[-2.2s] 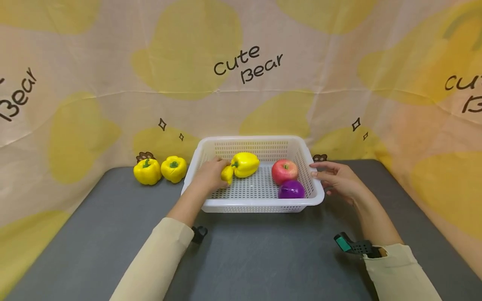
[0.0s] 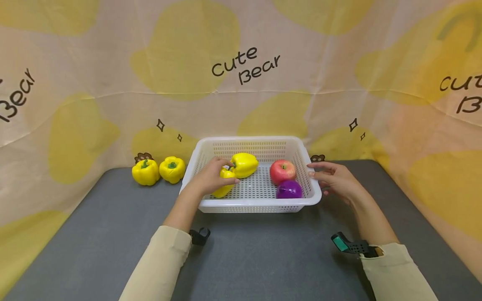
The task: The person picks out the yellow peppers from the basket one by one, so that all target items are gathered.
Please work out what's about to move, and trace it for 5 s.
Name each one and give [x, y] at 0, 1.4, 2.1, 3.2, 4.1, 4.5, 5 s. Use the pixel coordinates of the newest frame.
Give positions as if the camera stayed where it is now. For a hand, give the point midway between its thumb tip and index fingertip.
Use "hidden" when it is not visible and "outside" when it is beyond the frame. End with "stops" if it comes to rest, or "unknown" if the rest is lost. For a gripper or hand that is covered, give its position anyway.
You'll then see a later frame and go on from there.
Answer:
yellow bell pepper: [224, 183] [202, 155] [163, 165] [159, 175] [170, 183] [173, 185] [177, 185]
left hand: [233, 173] [206, 150] [166, 159] [160, 167] [170, 175] [174, 180] [181, 183]

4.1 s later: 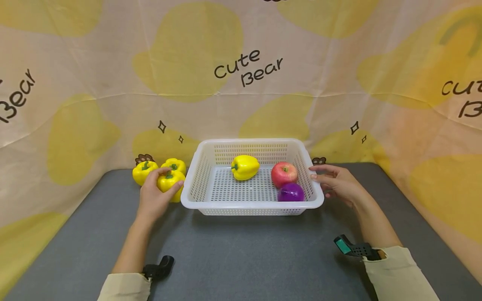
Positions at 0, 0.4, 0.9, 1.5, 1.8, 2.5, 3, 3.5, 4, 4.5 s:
left hand: [171, 177] [175, 182] [182, 184] [182, 187] [180, 187] [181, 188] [183, 187] [183, 187] [178, 187] [171, 182]

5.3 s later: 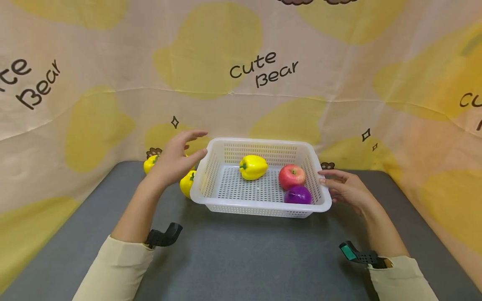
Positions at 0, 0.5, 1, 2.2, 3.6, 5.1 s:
left hand: [204, 143] [238, 136] [253, 142] [253, 157] [256, 166] [259, 165]

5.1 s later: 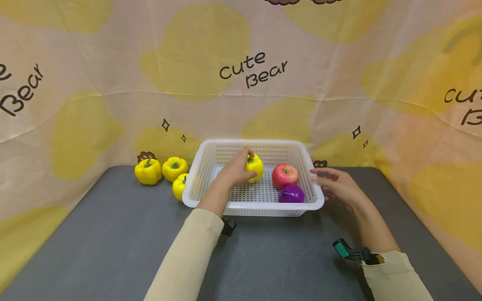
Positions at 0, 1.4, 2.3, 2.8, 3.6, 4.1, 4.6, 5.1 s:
yellow bell pepper: [252, 168] [251, 156] [208, 150] [173, 159] [140, 168] [141, 171] [146, 179] [151, 186]
left hand: [252, 166] [251, 152] [207, 147] [170, 155] [136, 163] [139, 166] [145, 174] [151, 181]

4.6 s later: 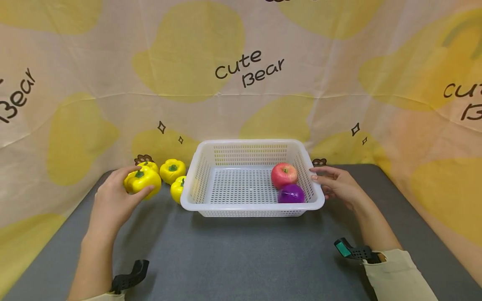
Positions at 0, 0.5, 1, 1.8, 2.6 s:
yellow bell pepper: [143, 182] [148, 189] [151, 193] stops
left hand: [142, 177] [148, 184] [150, 188] stops

